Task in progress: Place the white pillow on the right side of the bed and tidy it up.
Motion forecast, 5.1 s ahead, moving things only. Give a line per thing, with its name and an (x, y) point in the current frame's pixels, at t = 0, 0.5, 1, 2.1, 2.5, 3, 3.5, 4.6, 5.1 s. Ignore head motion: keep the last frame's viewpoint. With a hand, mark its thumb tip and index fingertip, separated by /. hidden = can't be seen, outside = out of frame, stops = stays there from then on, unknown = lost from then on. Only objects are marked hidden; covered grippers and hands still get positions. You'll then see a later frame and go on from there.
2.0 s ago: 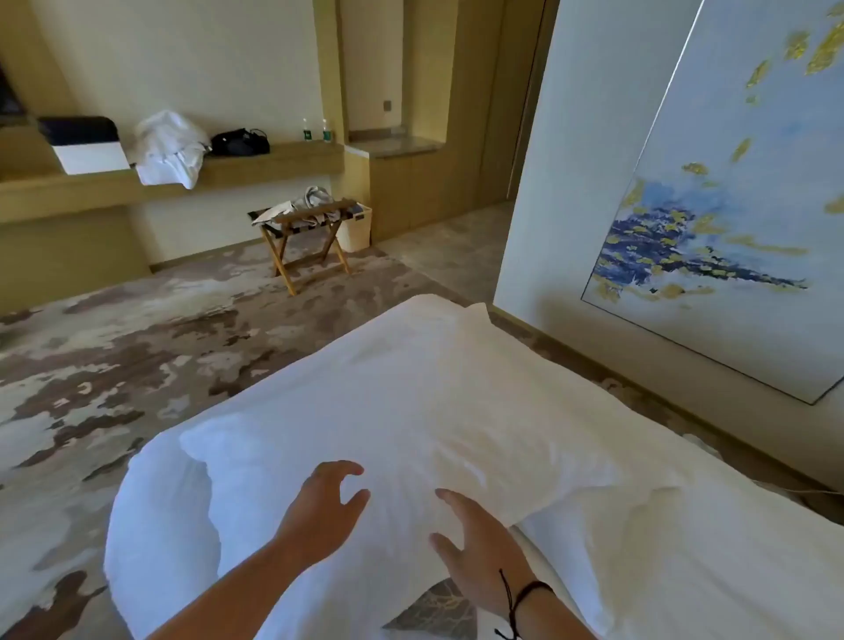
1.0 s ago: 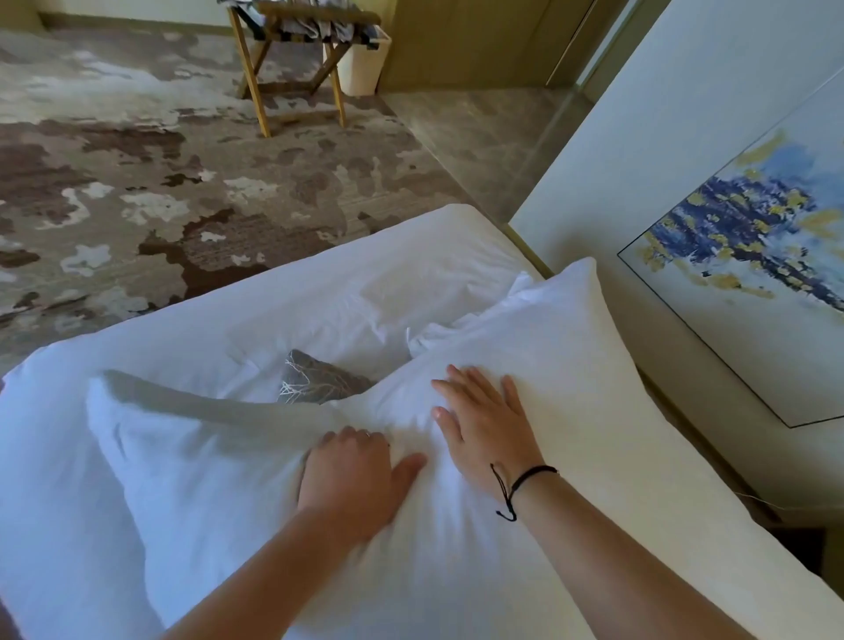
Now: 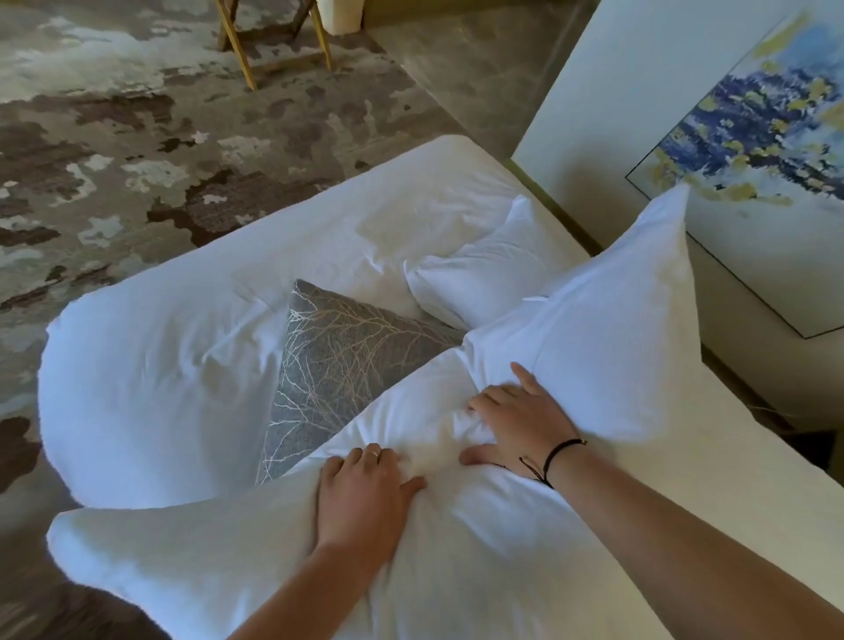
large white pillow: (455, 521) outside outside outside outside outside outside outside outside
left hand: (423, 475)/(392, 466) outside outside outside outside outside outside outside outside
right hand: (456, 458)/(468, 408) (610, 608)/(642, 613) outside outside outside unknown

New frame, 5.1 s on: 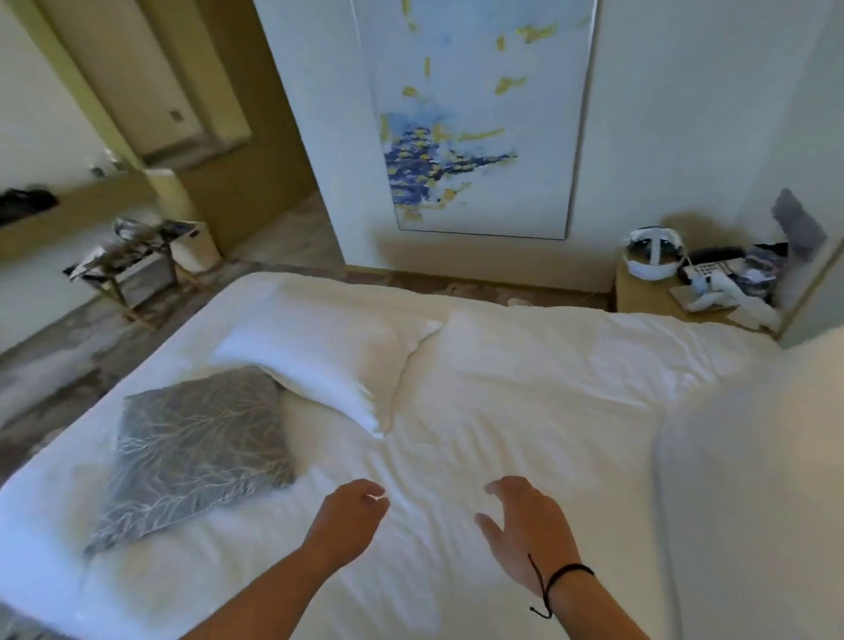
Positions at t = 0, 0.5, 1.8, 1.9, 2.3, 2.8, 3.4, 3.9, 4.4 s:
smaller white pillow: (330, 350) (330, 350) (307, 348) (307, 343) (284, 351) (286, 414) (405, 474) (410, 487) (403, 481)
left hand: (384, 503)/(387, 497) (243, 497)/(248, 492) (272, 440)/(264, 421) (272, 438)/(264, 420) (261, 426)/(243, 401) (314, 467)/(336, 414) (408, 502)/(426, 455) (382, 476)/(406, 437) (392, 497)/(410, 438)
right hand: (477, 509)/(484, 482) (329, 497)/(337, 470) (362, 411)/(355, 391) (361, 404)/(356, 391) (309, 418)/(304, 406) (354, 492)/(338, 480) (559, 585)/(546, 556) (453, 542)/(469, 489) (476, 513)/(483, 506)

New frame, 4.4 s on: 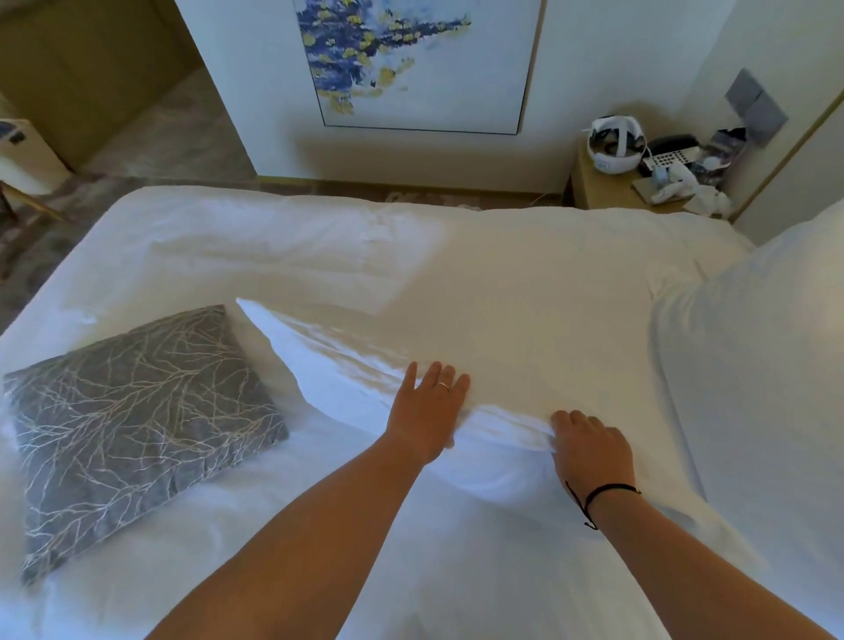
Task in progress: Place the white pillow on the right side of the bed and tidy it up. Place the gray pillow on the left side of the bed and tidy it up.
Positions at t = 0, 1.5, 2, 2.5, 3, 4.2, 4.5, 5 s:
smaller white pillow: (468, 416) (731, 388) (726, 429) (718, 438) (721, 411) stops
left hand: (451, 433)/(460, 367) (791, 366)/(758, 371) (830, 479)/(785, 428) (811, 508)/(757, 435) (612, 487)/(568, 453) (153, 478)/(126, 437) (165, 493)/(140, 450) (144, 506)/(101, 456)
right hand: (556, 433)/(558, 424) outside outside outside (731, 495)/(733, 460) (249, 442)/(266, 431) (241, 421)/(266, 416) (192, 428)/(192, 427)

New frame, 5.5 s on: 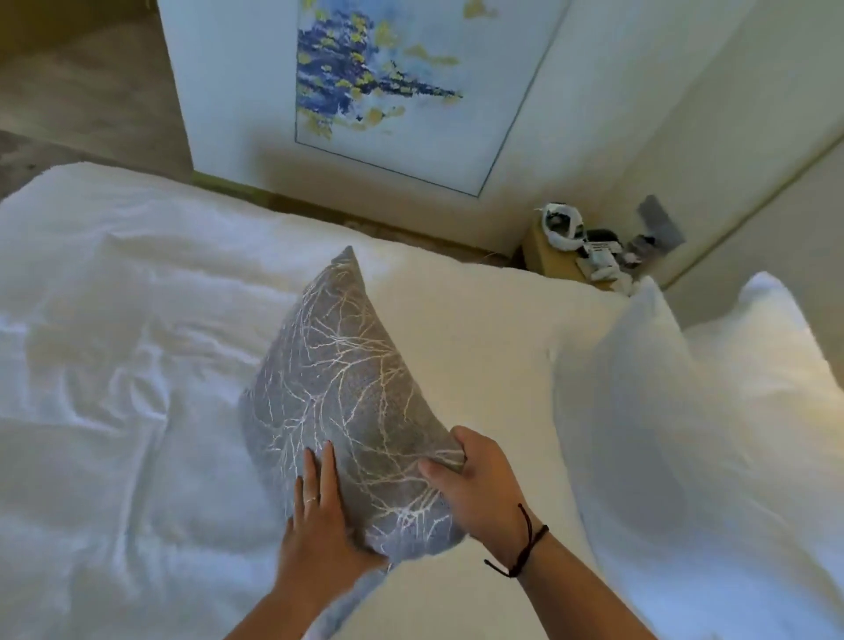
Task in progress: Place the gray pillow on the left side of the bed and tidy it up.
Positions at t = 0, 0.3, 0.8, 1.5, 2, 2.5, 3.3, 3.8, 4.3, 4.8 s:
large white pillow: (778, 396) (778, 396) (778, 396) (778, 396) (778, 396) (778, 396) (823, 485) (784, 472) (758, 460) (798, 460)
gray branch-patterned pillow: (350, 416) (566, 372) (644, 447) (631, 441) (618, 420) stops
left hand: (405, 563)/(318, 444) (615, 539)/(552, 406) (745, 567)/(702, 484) (814, 582)/(786, 531) outside outside outside outside (836, 404)/(826, 402) outside
right hand: (421, 459)/(434, 466) (687, 467)/(743, 500) (768, 539)/(790, 532) outside outside outside outside outside outside outside

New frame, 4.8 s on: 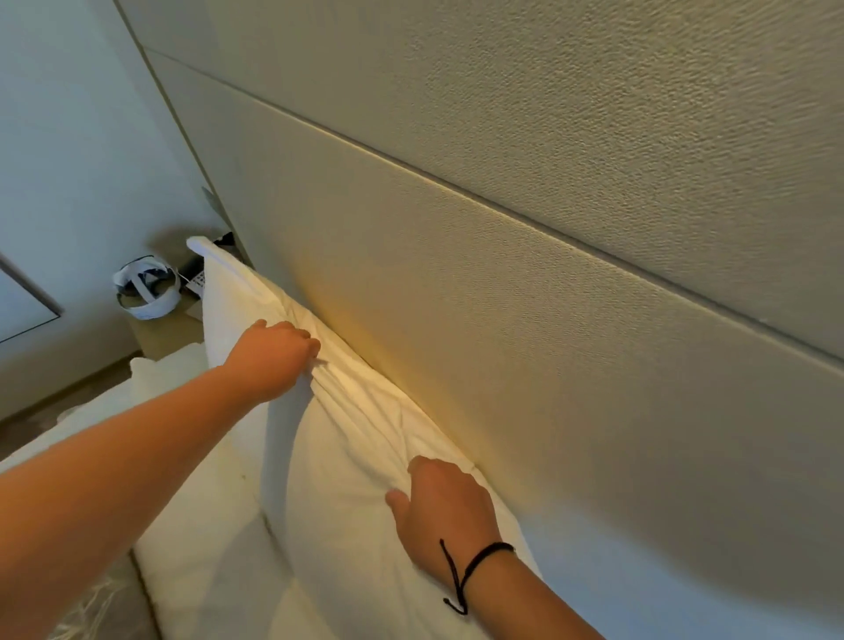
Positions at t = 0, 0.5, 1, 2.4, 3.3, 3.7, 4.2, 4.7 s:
large white pillow: (350, 462) (357, 512) (371, 504) (306, 413) (296, 385) (296, 383) (300, 397) (335, 436)
left hand: (298, 362)/(306, 359) (403, 447)/(405, 441) (432, 425)/(433, 426) (283, 315)/(295, 311) (225, 237)/(231, 237) (255, 251)/(247, 212) (330, 330)/(339, 330) (343, 341)/(347, 349)
right hand: (389, 482)/(409, 491) (479, 581)/(536, 596) (585, 576)/(614, 630) (328, 353)/(331, 368) (358, 345)/(349, 342) (361, 347)/(350, 345) (362, 371)/(369, 365) (426, 431)/(405, 445)

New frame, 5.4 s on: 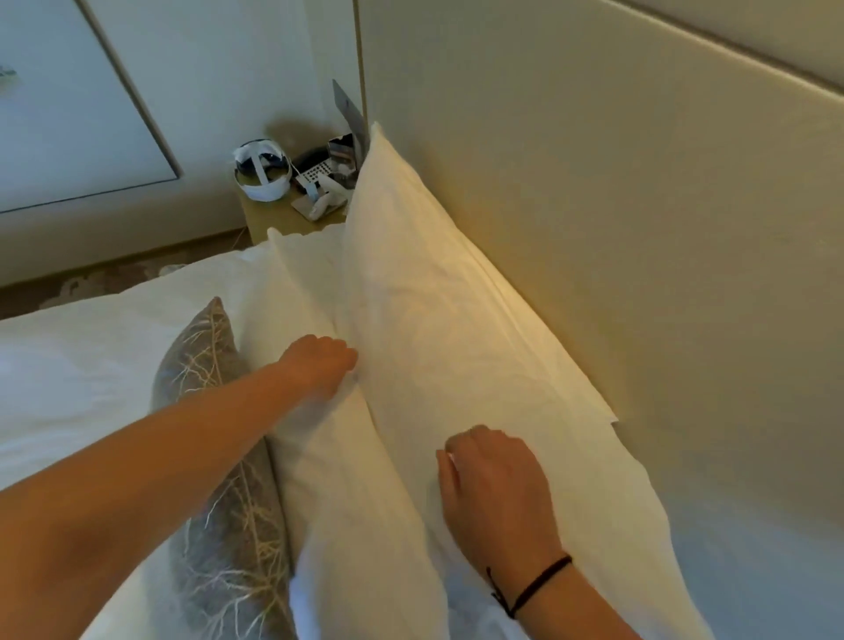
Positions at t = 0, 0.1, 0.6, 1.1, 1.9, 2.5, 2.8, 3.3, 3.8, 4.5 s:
smaller white pillow: (343, 462) (336, 463) (319, 463) (307, 475) (320, 514) (311, 465) (311, 435) (317, 402) (302, 416) (262, 436)
left hand: (340, 369)/(348, 367) (343, 392)/(353, 391) (304, 377)/(308, 384) (287, 389)/(299, 386) (357, 443)/(344, 441) (315, 369)/(313, 370) (294, 339)/(293, 337) (323, 258)/(329, 252) (256, 318)/(243, 286) (146, 517)/(143, 501)
right hand: (441, 458)/(453, 468) (368, 507)/(396, 492) (355, 520)/(374, 541) (334, 557)/(373, 569) (448, 612)/outside (339, 475)/(345, 444) (329, 410)/(312, 405) (370, 389)/(352, 383) (368, 405)/(352, 403) (177, 552)/(173, 465)

